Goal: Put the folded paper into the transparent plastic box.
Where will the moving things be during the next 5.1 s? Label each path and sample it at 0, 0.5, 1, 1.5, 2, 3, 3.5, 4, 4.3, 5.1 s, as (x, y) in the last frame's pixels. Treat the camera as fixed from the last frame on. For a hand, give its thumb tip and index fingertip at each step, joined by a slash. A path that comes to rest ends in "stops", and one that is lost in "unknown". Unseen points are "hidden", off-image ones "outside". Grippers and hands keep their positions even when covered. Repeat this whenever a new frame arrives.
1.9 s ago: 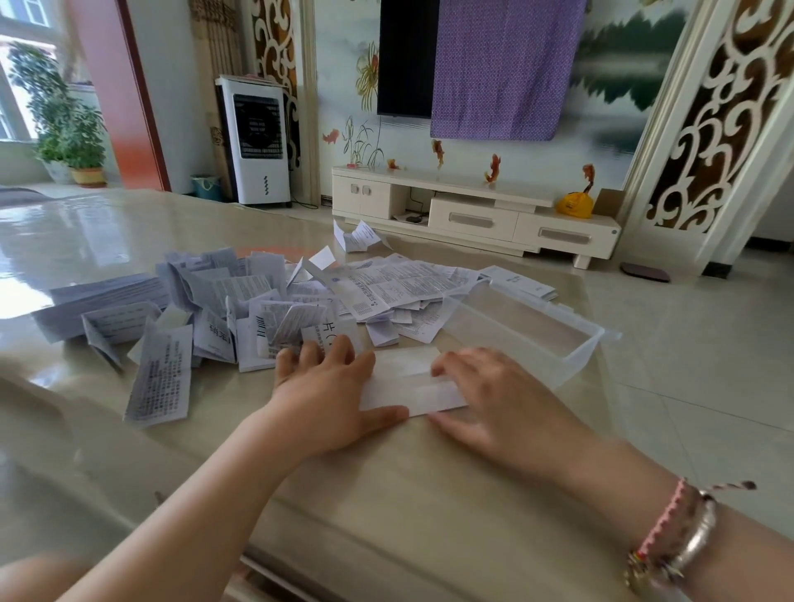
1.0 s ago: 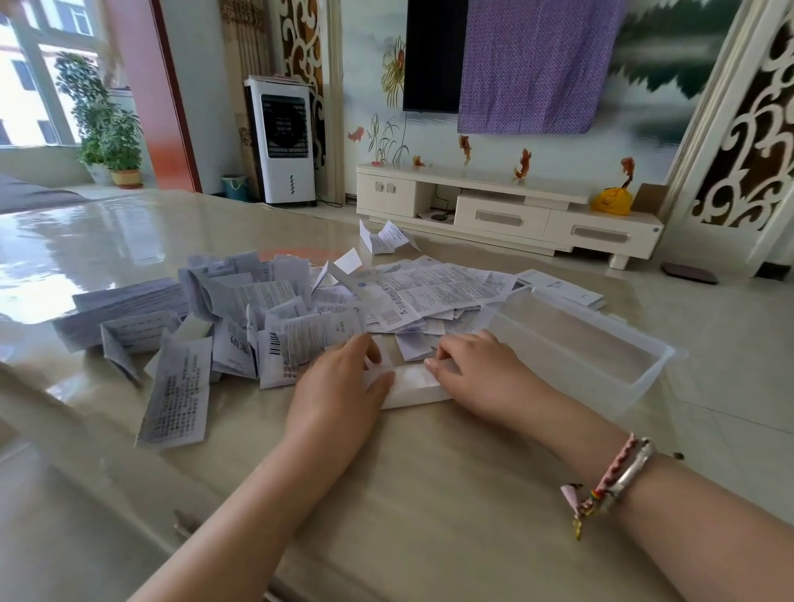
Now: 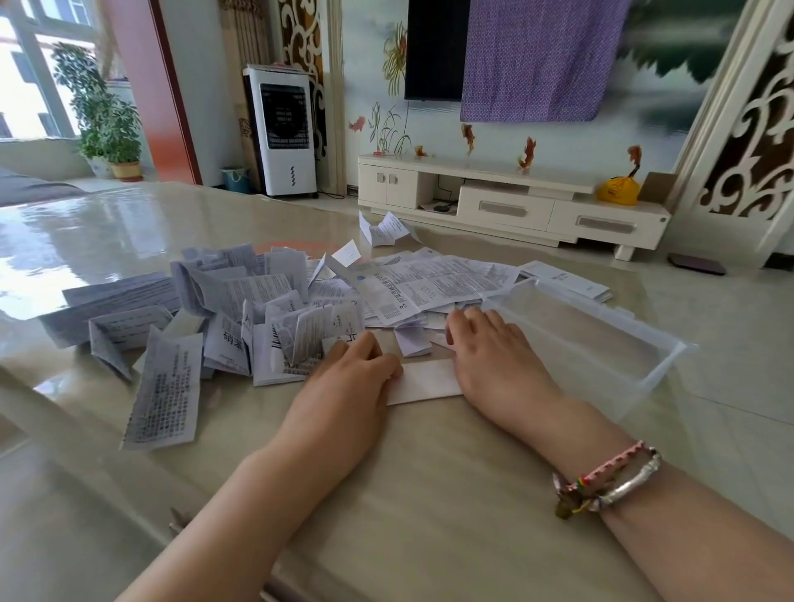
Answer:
plain white folded paper: (423, 381) (433, 382) (458, 367) (432, 376) (430, 386) (410, 360) (334, 262) (317, 291) (330, 290) (336, 294)
large leaflet with dense printed columns: (422, 282) (422, 282) (422, 282) (422, 282) (422, 282) (422, 282) (422, 282) (422, 282) (397, 284) (418, 262)
left hand: (388, 371)/(399, 369) (388, 388)/(416, 370) (414, 380)/(439, 364) (416, 401)/(424, 373) (424, 396)/(411, 382) (427, 396)/(400, 322) (308, 281)/(305, 245) (303, 283)/(303, 255) (312, 286)/(316, 260) (383, 324)/(387, 304)
right hand: (457, 342)/(445, 323) (450, 391)/(426, 367) (474, 376)/(454, 364) (432, 363)/(436, 360) (416, 392)/(427, 349) (424, 347)/(433, 341) (357, 252)/(366, 241) (367, 264)/(374, 261) (366, 312)/(401, 271) (463, 236)/(433, 237)

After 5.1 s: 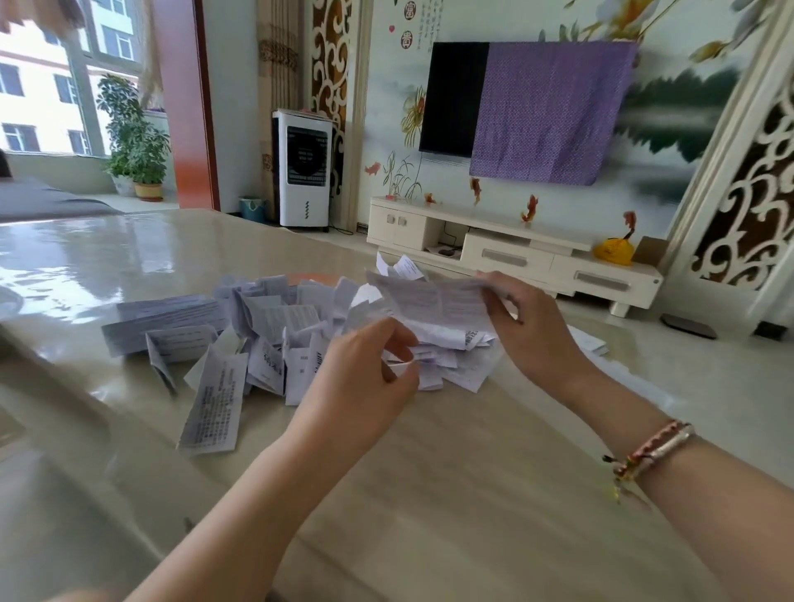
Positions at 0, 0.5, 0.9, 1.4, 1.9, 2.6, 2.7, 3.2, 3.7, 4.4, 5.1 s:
large leaflet with dense printed columns: (437, 305) (455, 406) (479, 420) (459, 457) (456, 458) (457, 455) (458, 455) (463, 458) (461, 440) (465, 443) (447, 445)
left hand: (413, 359)/(418, 342) (431, 460)/(425, 385) (443, 431)/(445, 456) (420, 428)/(415, 391) (438, 438)/(433, 412) (453, 494)/(429, 418) (459, 503)/(439, 418) (472, 519)/(465, 461) (442, 440)/(431, 466) (432, 436)/(424, 441) (411, 409)/(402, 404)
right hand: (484, 288)/(458, 287) (530, 429)/(508, 437) (530, 394)/(517, 421) (477, 415)/(508, 432) (475, 407)/(498, 421) (514, 462)/(519, 413) (529, 459)/(526, 417) (496, 512)/(475, 455) (487, 443)/(490, 457) (491, 429)/(501, 446) (472, 412)/(488, 413)

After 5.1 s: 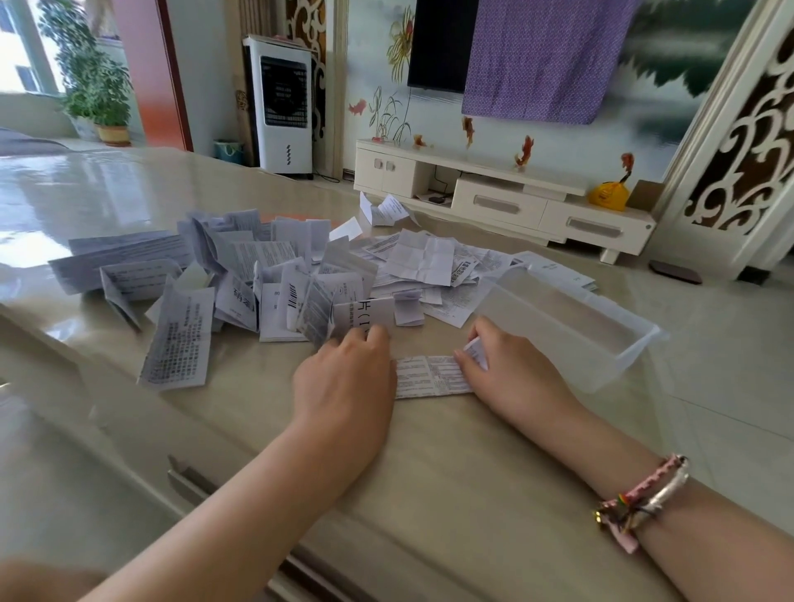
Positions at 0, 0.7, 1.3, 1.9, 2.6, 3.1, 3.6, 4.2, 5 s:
large leaflet with dense printed columns: (429, 376) (432, 371) (455, 330) (462, 328) (505, 229) (517, 241) (529, 252) stops
small leaflet with bold heading: (421, 258) (421, 258) (421, 258) (421, 258) (421, 258) (421, 258) (415, 251) (430, 308) (445, 358)
left hand: (391, 340)/(381, 335) (428, 385)/(413, 352) (426, 315)/(413, 254) (433, 317)/(411, 342) (440, 282)/(445, 289) (409, 290)/(424, 289) (393, 304)/(419, 306) (410, 342)/(395, 297) (428, 343)/(424, 323)
right hand: (454, 343)/(471, 344) (434, 396)/(427, 351) (469, 338)/(469, 346) (473, 320)/(494, 276) (530, 229)/(520, 228) (484, 245)/(483, 251) (438, 266)/(430, 268) (475, 352)/(453, 346) (468, 340)/(474, 374)

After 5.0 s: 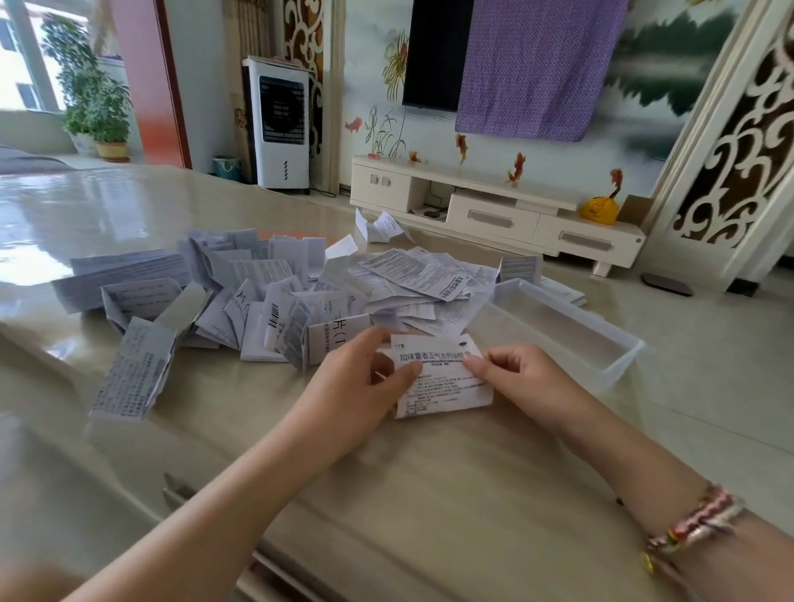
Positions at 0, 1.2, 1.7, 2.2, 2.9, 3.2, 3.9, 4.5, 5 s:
small leaflet with bold heading: (438, 375) (431, 385) (432, 387) (422, 377) (426, 381) (433, 381) (433, 372) (450, 365) (443, 355)
left hand: (421, 360)/(417, 340) (435, 383)/(415, 351) (428, 404)/(416, 348) (434, 403)/(420, 355) (403, 362)/(403, 345) (419, 379)/(411, 366) (414, 362)/(413, 294) (446, 347)/(459, 334) (428, 332)/(456, 335)
right hand: (460, 357)/(467, 389) (443, 380)/(472, 356) (445, 400)/(437, 384) (443, 394)/(430, 382) (436, 365)/(439, 352) (430, 395)/(423, 377) (451, 366)/(447, 370) (443, 350)/(442, 346) (455, 341)/(473, 354)

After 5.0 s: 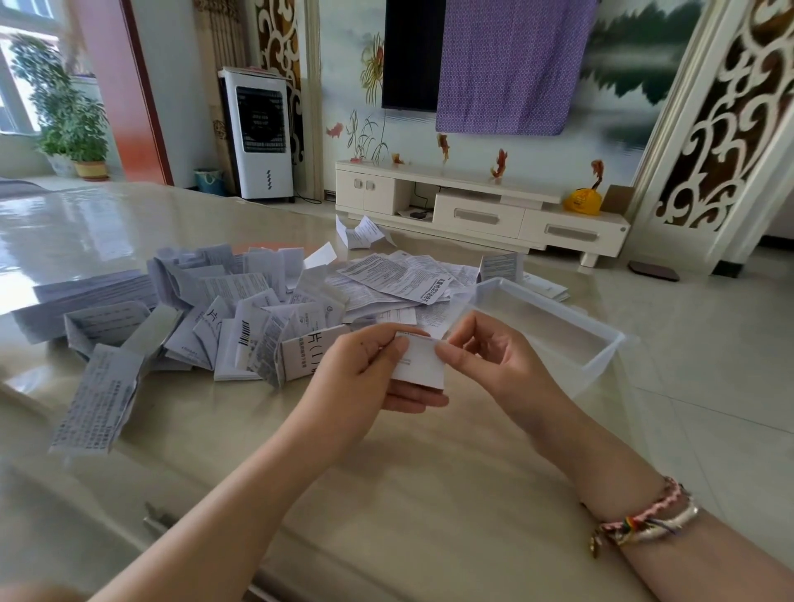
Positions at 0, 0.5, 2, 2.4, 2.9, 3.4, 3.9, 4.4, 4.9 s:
small leaflet with bold heading: (419, 361) (471, 300) hidden hidden hidden hidden hidden hidden hidden
printed leaflet with barcode: (397, 278) (397, 278) (380, 273) (368, 274) (406, 313) (435, 381) (427, 402) (422, 415) (426, 419)
left hand: (402, 339)/(431, 340) (443, 296)/(454, 295) (361, 333)/(372, 339) (383, 339)/(377, 316) (386, 349)/(397, 324) (426, 409)/(414, 378) (392, 381)/(354, 414) (389, 399)/(352, 423) (394, 397)/(393, 371)
right hand: (430, 346)/(449, 359) (486, 288)/(493, 294) (421, 301)/(409, 266) (407, 291)/(407, 289) (416, 378)/(410, 347) (466, 401)/(446, 388) (450, 378)/(451, 393) (453, 382)/(469, 400) (452, 385)/(464, 355)

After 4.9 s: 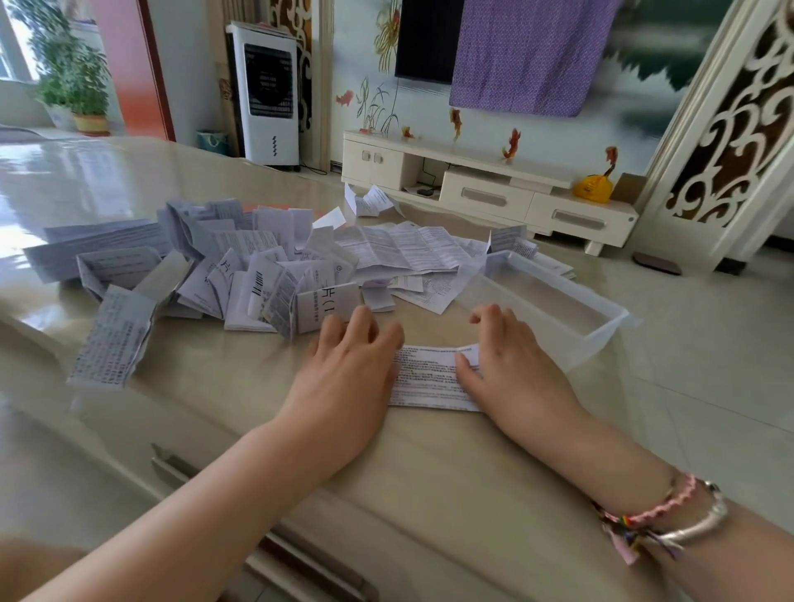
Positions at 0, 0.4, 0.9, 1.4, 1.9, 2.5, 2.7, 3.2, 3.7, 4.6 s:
printed leaflet with barcode: (431, 377) (440, 378) (435, 362) (428, 359) (425, 360) (425, 361) (435, 361) (421, 356) stops
left hand: (401, 355)/(401, 331) (429, 375)/(421, 347) (414, 348)/(401, 365) (401, 321)/(378, 328) (391, 322)/(378, 327) (389, 325)/(382, 311) (386, 333)/(402, 321) (349, 345)/(364, 320) (438, 398)/(442, 343) (405, 396)/(423, 355)
right hand: (457, 348)/(471, 321) (444, 414)/(432, 378) (456, 351)/(461, 370) (448, 337)/(464, 349) (448, 333)/(463, 344) (461, 345)/(460, 315) (481, 352)/(482, 334) (492, 362)/(476, 339) (476, 353)/(449, 337) (465, 368)/(450, 365)

